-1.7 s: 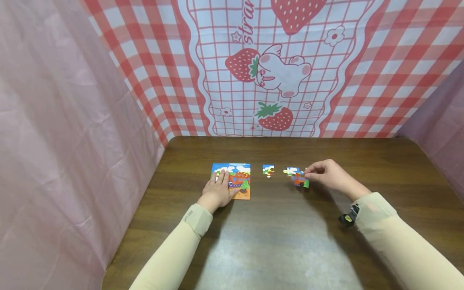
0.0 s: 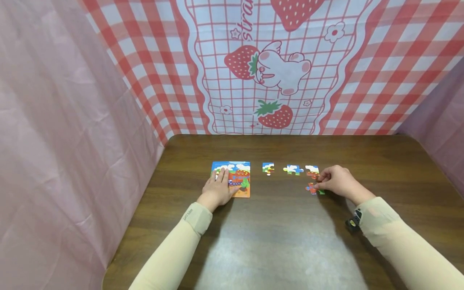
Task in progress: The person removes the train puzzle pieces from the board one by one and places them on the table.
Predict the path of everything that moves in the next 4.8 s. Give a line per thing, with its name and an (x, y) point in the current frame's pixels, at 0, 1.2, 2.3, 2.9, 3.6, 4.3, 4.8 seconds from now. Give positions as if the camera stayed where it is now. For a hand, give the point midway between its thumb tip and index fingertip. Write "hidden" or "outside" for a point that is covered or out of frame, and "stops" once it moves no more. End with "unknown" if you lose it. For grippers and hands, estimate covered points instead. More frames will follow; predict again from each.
red train body puzzle piece with purple wheels: (231, 179) (231, 179) (231, 179) (229, 179) (231, 177) (234, 174) (250, 169)
right hand: (319, 185) (316, 178) (238, 175) (234, 176) (233, 171) (239, 165) (255, 161)

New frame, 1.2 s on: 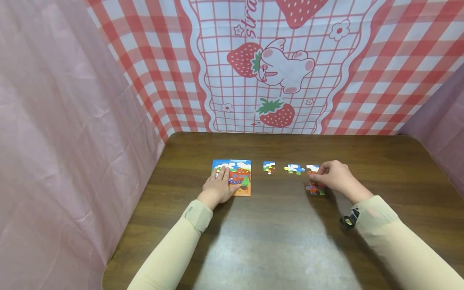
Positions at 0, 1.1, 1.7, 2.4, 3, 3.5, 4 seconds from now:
red train body puzzle piece with purple wheels: (232, 177) (232, 177) (230, 177) (232, 175) (235, 173) (251, 168) (266, 168)
right hand: (317, 178) (239, 174) (235, 174) (234, 170) (240, 164) (256, 160) (272, 161)

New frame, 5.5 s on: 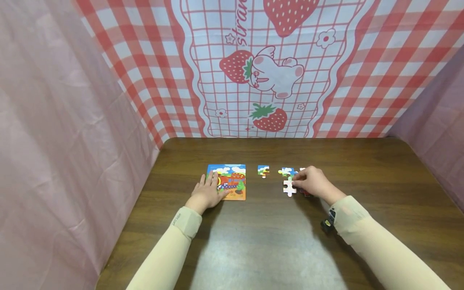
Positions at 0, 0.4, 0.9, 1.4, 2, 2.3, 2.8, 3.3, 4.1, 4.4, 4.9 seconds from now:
right hand: (295, 182) (294, 183) (293, 185) (294, 187) (293, 188) (294, 188) (293, 187) (278, 177) (227, 175) (222, 177) (222, 183)

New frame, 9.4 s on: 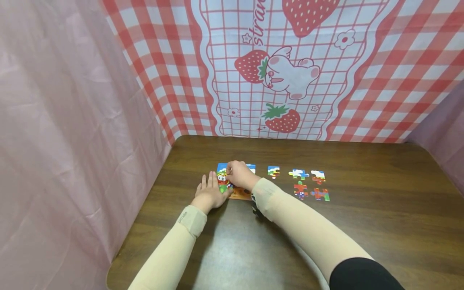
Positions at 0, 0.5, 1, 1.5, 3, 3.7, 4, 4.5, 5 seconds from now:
train face puzzle piece: (223, 178) (223, 178) (223, 173) (231, 172) (277, 187) stops
right hand: (231, 176) (230, 177) (230, 171) (239, 170) (284, 184) stops

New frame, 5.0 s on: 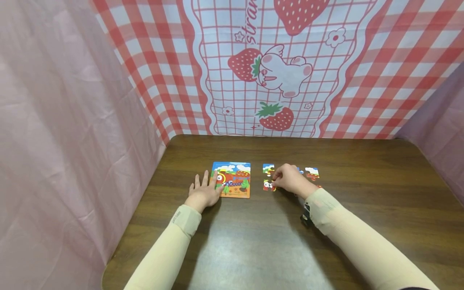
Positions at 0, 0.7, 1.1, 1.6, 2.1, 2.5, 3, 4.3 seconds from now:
orange corner puzzle piece with cactus: (244, 192) (244, 192) (243, 193) (243, 193) (244, 193) (243, 192) (242, 188) (307, 200)
left hand: (224, 177) (235, 175) stops
right hand: (276, 182) (251, 181) (243, 188) (244, 187) (245, 186) (245, 185) (246, 182) (313, 195)

